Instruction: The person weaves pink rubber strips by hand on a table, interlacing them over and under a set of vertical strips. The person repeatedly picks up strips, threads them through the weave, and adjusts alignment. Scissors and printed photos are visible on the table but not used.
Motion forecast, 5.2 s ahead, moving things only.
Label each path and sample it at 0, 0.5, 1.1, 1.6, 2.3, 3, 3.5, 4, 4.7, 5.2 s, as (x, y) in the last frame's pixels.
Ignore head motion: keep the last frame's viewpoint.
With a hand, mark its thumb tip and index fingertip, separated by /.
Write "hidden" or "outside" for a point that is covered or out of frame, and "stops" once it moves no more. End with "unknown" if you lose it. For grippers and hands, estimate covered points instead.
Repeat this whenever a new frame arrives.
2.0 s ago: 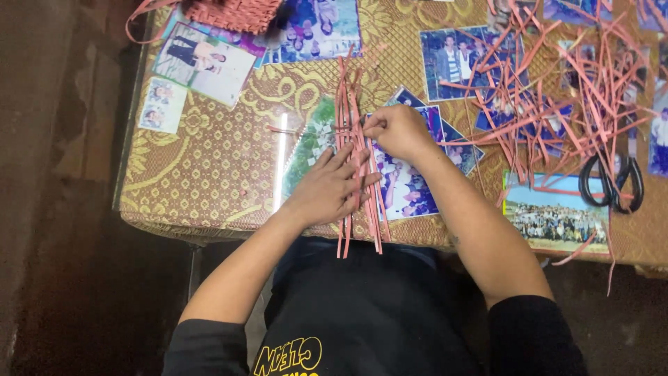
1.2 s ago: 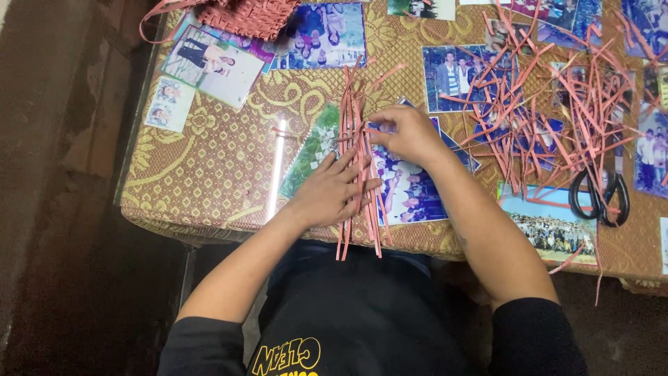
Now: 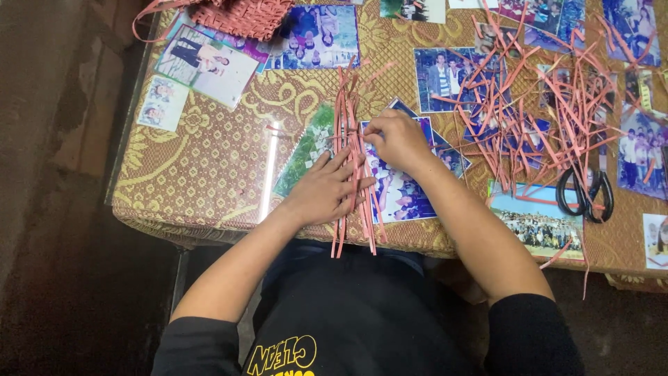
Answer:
single pink strip: (362, 134) (363, 133) (394, 146) (379, 138) (368, 137) (364, 141) (364, 153) stops
right hand: (366, 137)/(368, 136) (365, 136)/(366, 129) (401, 150)/(412, 151) (384, 139)/(389, 146) (378, 139)/(381, 142) (370, 144)/(368, 144) (374, 155)/(369, 156) (374, 156)/(374, 156) (372, 158)/(373, 159) (379, 154)/(380, 154)

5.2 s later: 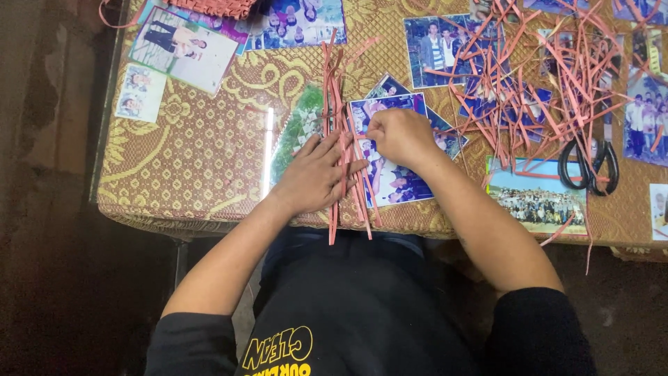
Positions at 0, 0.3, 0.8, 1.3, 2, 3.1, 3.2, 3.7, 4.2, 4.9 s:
single pink strip: (353, 137) (351, 134) (349, 143) (348, 143) (347, 143) (332, 144) (332, 145) (332, 144) hidden hidden
left hand: (358, 184)/(360, 167) (357, 183)/(366, 164) (352, 185)/(352, 170) (357, 186)/(362, 166) (356, 185)/(365, 165) (350, 187)/(353, 169) (348, 187)/(351, 171) (349, 192)/(355, 172) (354, 182)/(334, 114) (326, 149)/(337, 131)
right hand: (370, 136)/(371, 135) (366, 130)/(366, 133) (362, 145)/(363, 142) (362, 143)/(365, 147) (370, 141)/(370, 142) (342, 158)/(322, 130) (344, 158)/(324, 124) (340, 163)/(325, 125) (340, 179)/(326, 117) (340, 181)/(326, 116)

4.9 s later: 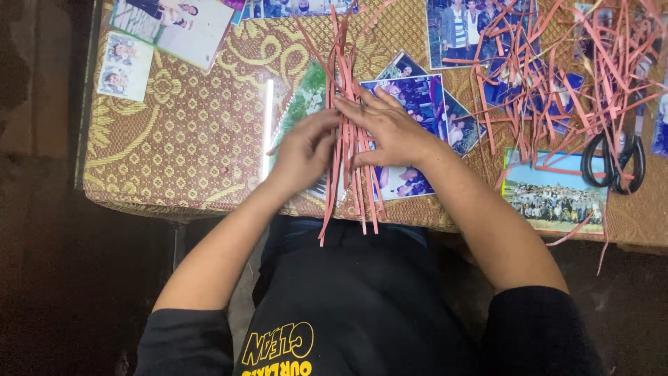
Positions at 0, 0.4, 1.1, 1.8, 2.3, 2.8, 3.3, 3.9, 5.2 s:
left hand: (332, 138)/(344, 118) (341, 145)/(352, 133) (330, 151)/(334, 137) (336, 162)/(330, 155) (342, 152)/(332, 138) (336, 150)/(330, 137) (334, 153)/(335, 134) (329, 152)/(325, 128) (333, 150)/(343, 134)
right hand: (346, 174)/(333, 100) (346, 173)/(333, 100) (344, 175)/(326, 119) (342, 174)/(326, 125) (342, 173)/(332, 134) (344, 172)/(327, 126) (345, 172)/(329, 114) (345, 172)/(327, 125) (345, 174)/(327, 125)

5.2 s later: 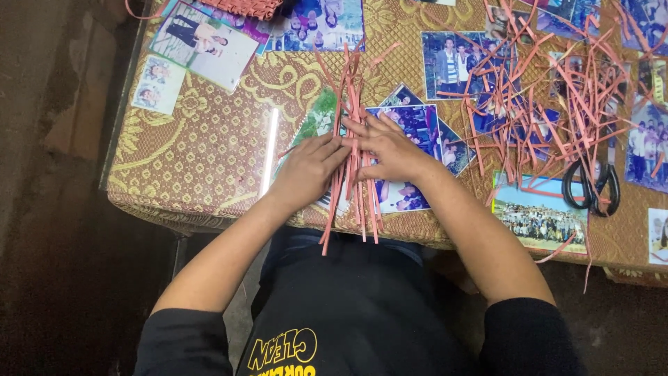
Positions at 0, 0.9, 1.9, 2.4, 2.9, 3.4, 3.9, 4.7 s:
single pink strip: (344, 146) hidden (370, 156) stops
tangled bunch of pink strips: (546, 101) (546, 101) (546, 101) (553, 96) (567, 91) (563, 102) (548, 107) (548, 107)
left hand: (340, 163)/(349, 150) (351, 183)/(355, 170) (357, 182)/(375, 155) stops
right hand: (350, 186)/(335, 141) (355, 196)/(341, 119) (522, 73)/(516, 72) (519, 99)/(527, 94) (575, 54)/(576, 36) (575, 65)/(572, 62) (561, 72)/(605, 19) (520, 75)/(517, 75)

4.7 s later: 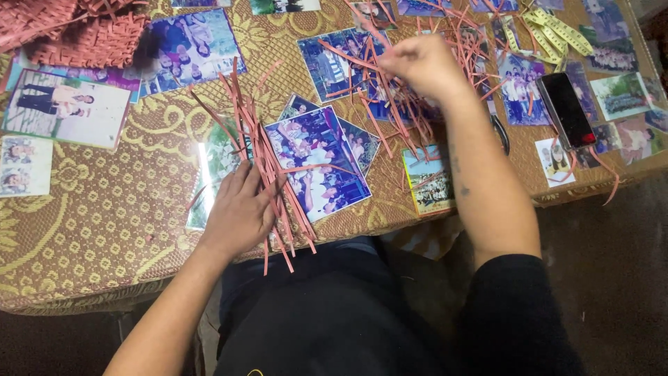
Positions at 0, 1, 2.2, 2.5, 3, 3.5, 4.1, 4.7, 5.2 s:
single pink strip: (374, 33) (352, 165) (303, 158) (288, 143) (281, 147) (277, 151) (272, 158) (274, 159) (264, 161)
left hand: (275, 200)/(286, 169) (275, 202)/(280, 188) (275, 204)/(279, 187) (273, 203)/(279, 183) (273, 202)/(281, 183) (274, 202)/(281, 184) (275, 203)/(281, 187) (276, 203)/(282, 185) (277, 202)/(285, 184)
right hand: (378, 63)/(377, 63) (356, 176)/(357, 170) (306, 160)/(310, 160) (296, 141)/(292, 143) (291, 143)/(284, 145) (284, 149)/(282, 151) (281, 156)/(285, 156) (284, 161)/(291, 158) (270, 162)/(280, 156)

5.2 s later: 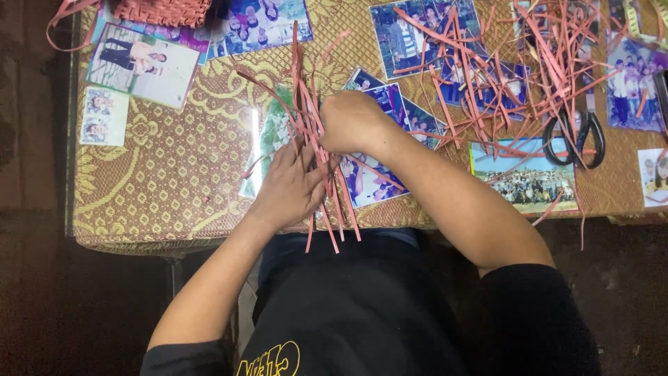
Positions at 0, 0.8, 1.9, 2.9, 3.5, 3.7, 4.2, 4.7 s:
right hand: (325, 139)/(336, 134) (334, 144)/(342, 137) (329, 142)/(338, 138) (339, 138)/(343, 141) (331, 134)/(337, 129) (332, 133)/(338, 128) (329, 121)/(332, 122) (330, 121)/(329, 122)

